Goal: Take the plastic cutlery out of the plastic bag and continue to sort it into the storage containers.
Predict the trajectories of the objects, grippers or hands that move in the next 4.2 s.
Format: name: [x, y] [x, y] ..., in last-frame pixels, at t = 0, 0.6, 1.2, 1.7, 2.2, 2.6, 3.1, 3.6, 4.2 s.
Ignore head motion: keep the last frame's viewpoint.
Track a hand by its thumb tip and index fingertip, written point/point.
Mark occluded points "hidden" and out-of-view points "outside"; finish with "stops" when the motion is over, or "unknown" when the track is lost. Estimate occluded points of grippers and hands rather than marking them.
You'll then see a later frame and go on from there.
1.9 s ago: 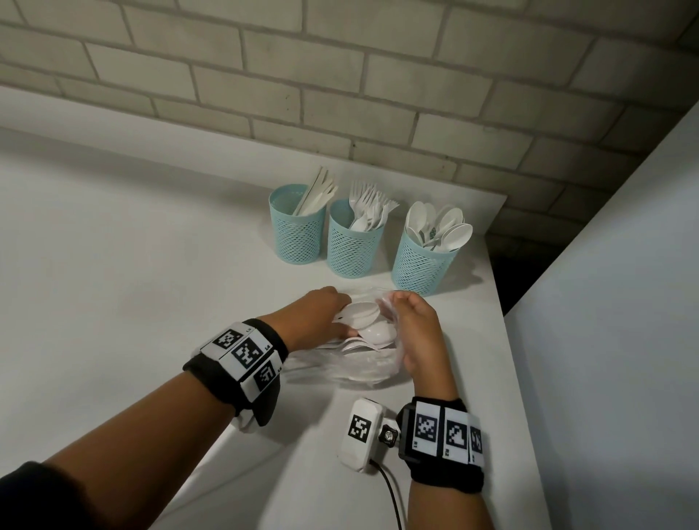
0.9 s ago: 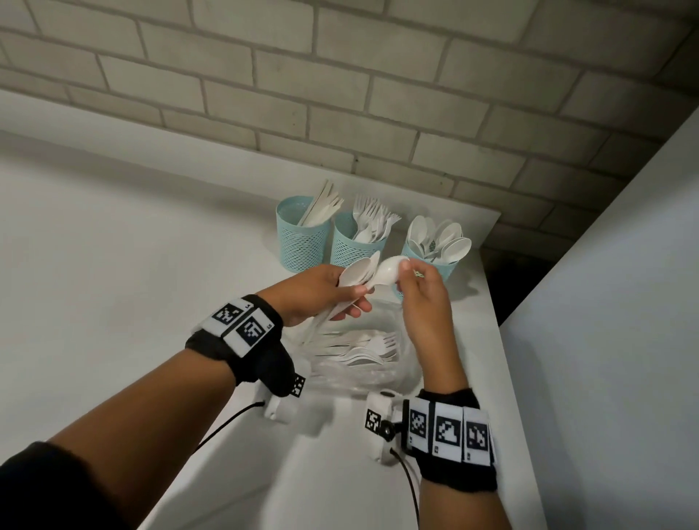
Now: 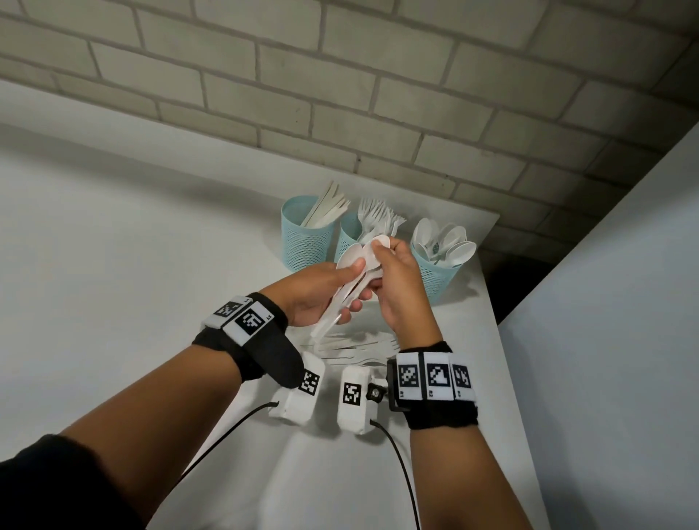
clear plastic bag of cutlery: [352, 352] [352, 352] [352, 352] [357, 357] [357, 371] [356, 365] [355, 362] [340, 353] [340, 353]
bunch of white plastic spoons: [352, 281] [411, 258] [497, 215] hidden hidden hidden hidden hidden hidden
bunch of white plastic knives: hidden hidden hidden hidden hidden [370, 332] [360, 314] [362, 287] [397, 285]
white plastic spoon: hidden hidden hidden hidden hidden hidden [360, 304] [358, 263] [331, 258]
left hand: [366, 259]/[377, 285] [377, 262]/[385, 291] [363, 323]/[355, 330] [359, 349]/[334, 345] [358, 359]/[332, 354] [358, 353]/[347, 338] [357, 326]/[353, 337] [362, 276]/[371, 283] [339, 245]/[355, 249]
right hand: [373, 241]/[371, 241] [414, 240]/[437, 228] [515, 194]/[538, 183] [424, 224]/[445, 213] [374, 319]/[387, 338] [392, 301]/[397, 325] [404, 288]/[393, 305] [373, 259]/[372, 254] [410, 240]/[404, 241]

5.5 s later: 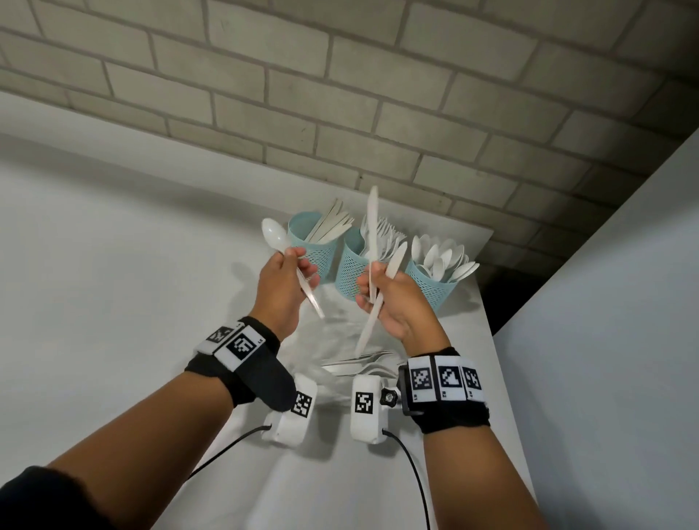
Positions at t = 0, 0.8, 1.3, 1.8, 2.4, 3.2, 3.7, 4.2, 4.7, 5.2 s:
clear plastic bag of cutlery: [349, 358] [349, 358] [349, 358] [349, 358] [349, 358] [367, 375] [370, 392] [376, 384] [373, 386] [354, 398]
bunch of white plastic knives: [378, 275] [348, 257] [370, 194] [317, 226] hidden hidden hidden hidden hidden hidden
white plastic spoon: [293, 266] [311, 305] [284, 263] [285, 258] [371, 257] [453, 251] hidden hidden hidden hidden
left hand: [294, 249]/[306, 252] [311, 274]/[323, 279] [288, 241]/[303, 248] [284, 242]/[297, 242] [354, 263]/[360, 278] [358, 357]/[352, 363] [372, 369]/[350, 379] [380, 394]/[376, 357] [371, 378]/[364, 358] [368, 365]/[341, 359]
right hand: [372, 263]/[365, 269] [327, 246]/[329, 238] [359, 175]/[355, 195] [325, 199]/[326, 188] [378, 220]/[387, 213] [434, 264]/[432, 251] [398, 349]/[404, 356] [420, 336]/[411, 351] [415, 337]/[411, 353] [412, 344]/[416, 363]

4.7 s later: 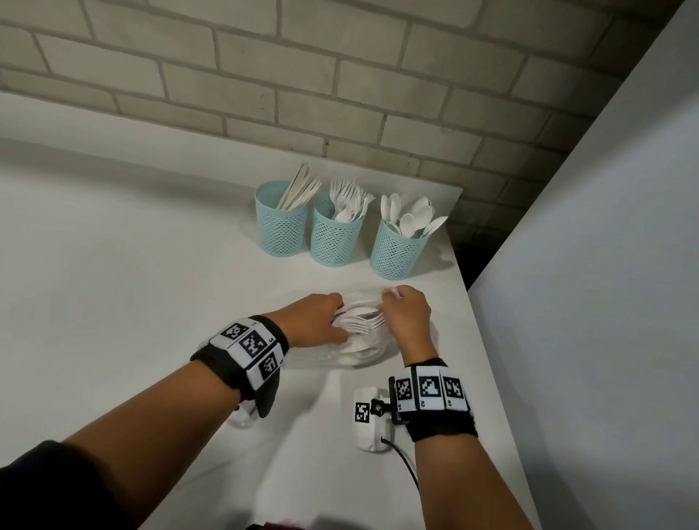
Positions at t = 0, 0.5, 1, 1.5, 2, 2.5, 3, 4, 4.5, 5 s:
clear plastic bag of cutlery: [349, 337] [332, 345] [336, 338] [338, 338] [335, 331] stops
white plastic fork: hidden hidden [322, 293] [340, 292] [341, 263] [337, 266] [336, 264] [343, 205] hidden hidden
pair of white plastic spoons: hidden hidden hidden hidden [328, 257] [320, 255] [309, 253] [300, 245] [312, 252] [434, 190]
left hand: [350, 333]/[341, 316] [345, 321]/[318, 317] [337, 277]/[333, 281] [351, 313]/[341, 294] [349, 263]/[354, 272] [339, 260]/[346, 261] [333, 247]/[337, 252] [304, 229]/[314, 224] [323, 228]/[335, 231] [356, 265]/[360, 275]
right hand: [390, 292]/[387, 307] [387, 298]/[391, 314] [383, 293]/[378, 302] [381, 292]/[373, 295] [338, 242]/[345, 250] [347, 242]/[346, 234] [341, 238]/[344, 222] [353, 180]/[356, 182] [309, 203]/[307, 197] [472, 149]/[464, 157]

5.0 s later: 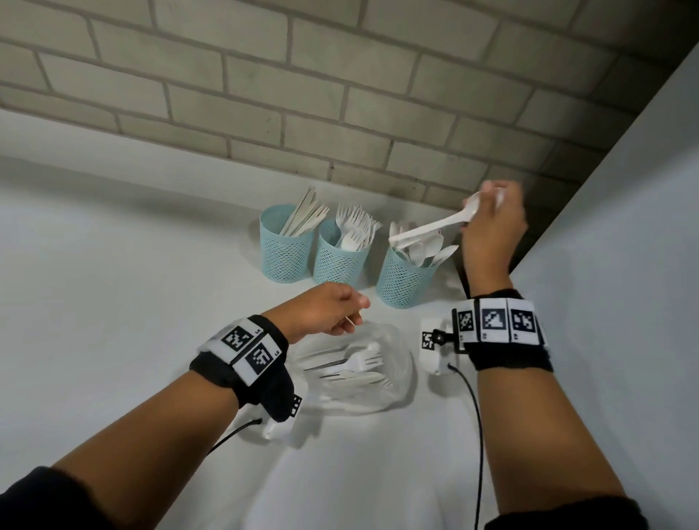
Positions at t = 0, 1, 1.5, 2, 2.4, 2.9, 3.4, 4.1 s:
clear plastic bag of cutlery: [352, 372] [345, 380] [345, 381] [341, 380] [335, 372] stops
white plastic spoon: hidden hidden hidden [355, 338] [344, 288] [343, 289] [418, 237] hidden
white plastic fork: hidden hidden [356, 348] [353, 333] [333, 284] [330, 279] stops
left hand: [367, 296]/[370, 306] [350, 372]/[336, 357] [344, 360]/[329, 349] [346, 337]/[322, 344] [342, 273]/[350, 285] [348, 268]/[357, 285] [345, 269]/[358, 274] [336, 260]/[356, 265]
right hand: [489, 181]/[479, 188] [365, 328]/[370, 317] [377, 327]/[376, 334] [382, 331]/[375, 339] [378, 268]/[368, 268] [340, 264]/[341, 258] [445, 218]/[451, 206] [424, 226]/[418, 221]

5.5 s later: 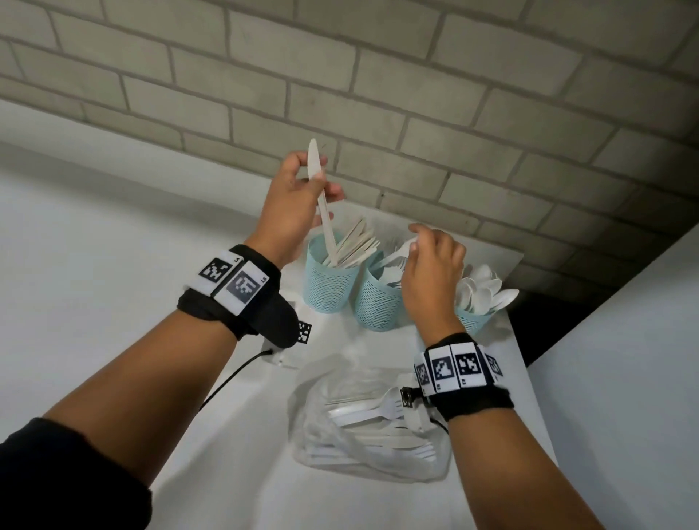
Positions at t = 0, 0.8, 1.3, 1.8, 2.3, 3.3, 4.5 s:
clear plastic bag of cutlery: [369, 424] [369, 424] [369, 424] [396, 440] [387, 432] [376, 417] [380, 424]
white plastic knife: [322, 199] [339, 240] hidden hidden hidden hidden hidden
pair of white plastic knives: hidden hidden hidden hidden hidden [379, 355] [394, 373]
left hand: [322, 173]/[326, 159] [338, 225]/[334, 228] [375, 273]/[380, 266] [393, 414]/[376, 393] [375, 416]/[366, 378] [381, 362]/[374, 370] [380, 383]/[358, 396]
right hand: [416, 249]/[412, 228] [391, 250]/[387, 237] [428, 255]/[420, 240] [409, 379]/[420, 396] [410, 373]/[408, 392] [421, 363]/[407, 359] [424, 367]/[405, 361]

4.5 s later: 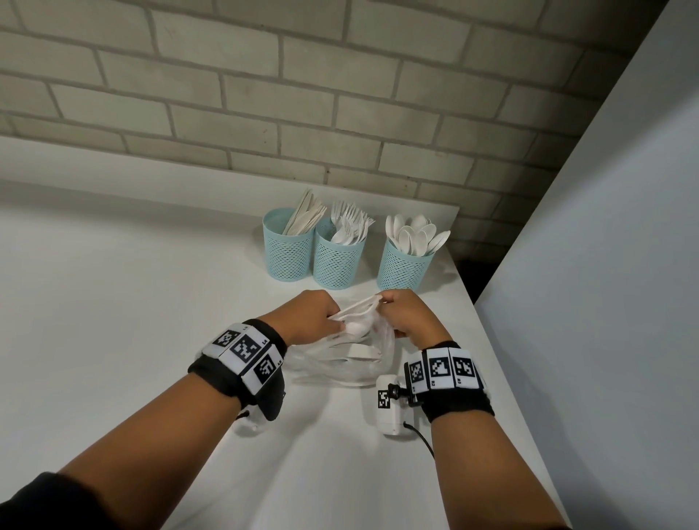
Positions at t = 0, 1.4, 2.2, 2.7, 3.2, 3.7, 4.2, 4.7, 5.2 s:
clear plastic bag of cutlery: [344, 350] [329, 344] [329, 344] [329, 344] [329, 344] [329, 344] [329, 344] [351, 353] [351, 350]
pair of white plastic knives: [352, 310] [304, 277] [292, 252] [300, 248] [325, 187] [289, 215] [296, 218] hidden hidden
white plastic fork: hidden [352, 255] [347, 206] hidden hidden hidden hidden hidden hidden
left hand: [343, 323]/[324, 332] [327, 261]/[340, 262] [300, 240]/[318, 238] [319, 230]/[328, 246] [288, 222]/[298, 238] [299, 270]/[295, 277] [325, 301]/[316, 309] [335, 374]/[340, 336] [339, 341]/[327, 340]
right hand: [380, 306]/[364, 304] [359, 239]/[392, 211] [348, 200]/[356, 170] [288, 213]/[301, 191] [346, 154]/[355, 150] [289, 211]/[298, 213] [336, 198]/[327, 199] [363, 328]/[357, 319] [393, 326]/[359, 314]

